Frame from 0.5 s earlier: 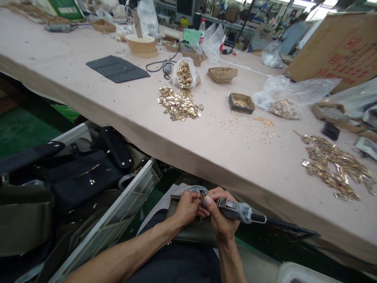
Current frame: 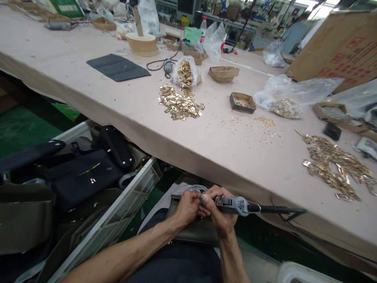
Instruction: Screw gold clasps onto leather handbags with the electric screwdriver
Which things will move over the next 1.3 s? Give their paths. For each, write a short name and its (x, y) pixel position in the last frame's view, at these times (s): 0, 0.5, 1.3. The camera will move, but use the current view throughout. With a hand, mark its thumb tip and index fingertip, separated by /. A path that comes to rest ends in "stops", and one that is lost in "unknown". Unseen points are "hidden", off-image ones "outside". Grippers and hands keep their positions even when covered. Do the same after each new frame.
grey electric screwdriver: (231, 204) (247, 205) (271, 159)
olive leather handbag: (196, 228) (204, 223) (217, 215)
right hand: (205, 198)/(208, 202) (218, 199)/(221, 203) (285, 162)/(285, 169)

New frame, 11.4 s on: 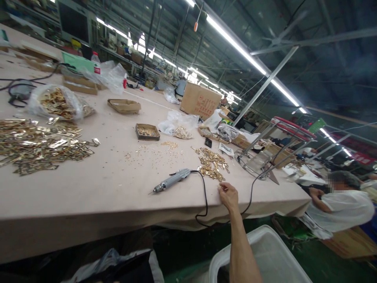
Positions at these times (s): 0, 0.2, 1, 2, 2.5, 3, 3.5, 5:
gold clasp plate: (220, 183) (215, 186) outside outside outside outside outside outside
right hand: (219, 186)/(220, 184) (212, 194)/(214, 186) (107, 280)/(108, 278) unknown

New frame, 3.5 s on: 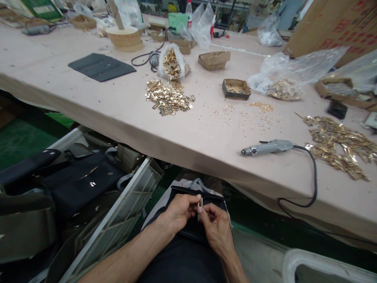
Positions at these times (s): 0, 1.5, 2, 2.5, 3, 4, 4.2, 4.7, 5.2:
right hand: (199, 208)/(198, 217) (198, 211)/(202, 210) (198, 209)/(201, 209) (198, 206)/(200, 210) (199, 207)/(201, 211) (199, 209)/(201, 214) (199, 210)/(201, 214) (199, 211)/(202, 215) (205, 210)/(195, 204)

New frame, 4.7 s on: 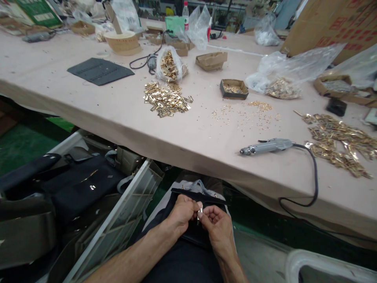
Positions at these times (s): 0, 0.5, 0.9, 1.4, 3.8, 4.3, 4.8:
black leather handbag: (195, 224) (194, 224) (202, 228) (202, 226) hidden hidden (168, 186)
gold clasp backing frame: hidden hidden hidden hidden hidden (155, 105) (160, 120)
left hand: (204, 204)/(198, 210) (202, 199)/(197, 203) (207, 201)/(204, 192) (207, 192)/(204, 194) unknown
right hand: (199, 212)/(201, 216) (204, 212)/(194, 205) (211, 193)/(207, 196) (207, 186)/(204, 187) (159, 111)/(151, 105) (157, 105)/(154, 103) (161, 126)/(161, 117)

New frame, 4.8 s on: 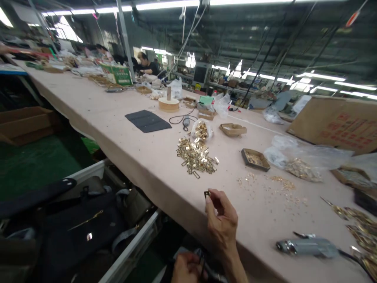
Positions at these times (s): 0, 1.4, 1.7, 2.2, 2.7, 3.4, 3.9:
black leather handbag: (191, 274) outside outside outside outside stops
gold clasp backing frame: (207, 194) (226, 279) (224, 275) stops
left hand: (209, 263)/(206, 263) (225, 281)/outside outside (223, 282)/outside (225, 278)/outside (226, 278)/(232, 279) (223, 281)/(231, 277)
right hand: (208, 201)/(208, 191) (230, 273)/(228, 272) (228, 272)/(227, 271) (228, 271)/(227, 270) (228, 272)/(226, 270) (228, 273)/(226, 267) (229, 275)/(224, 268)

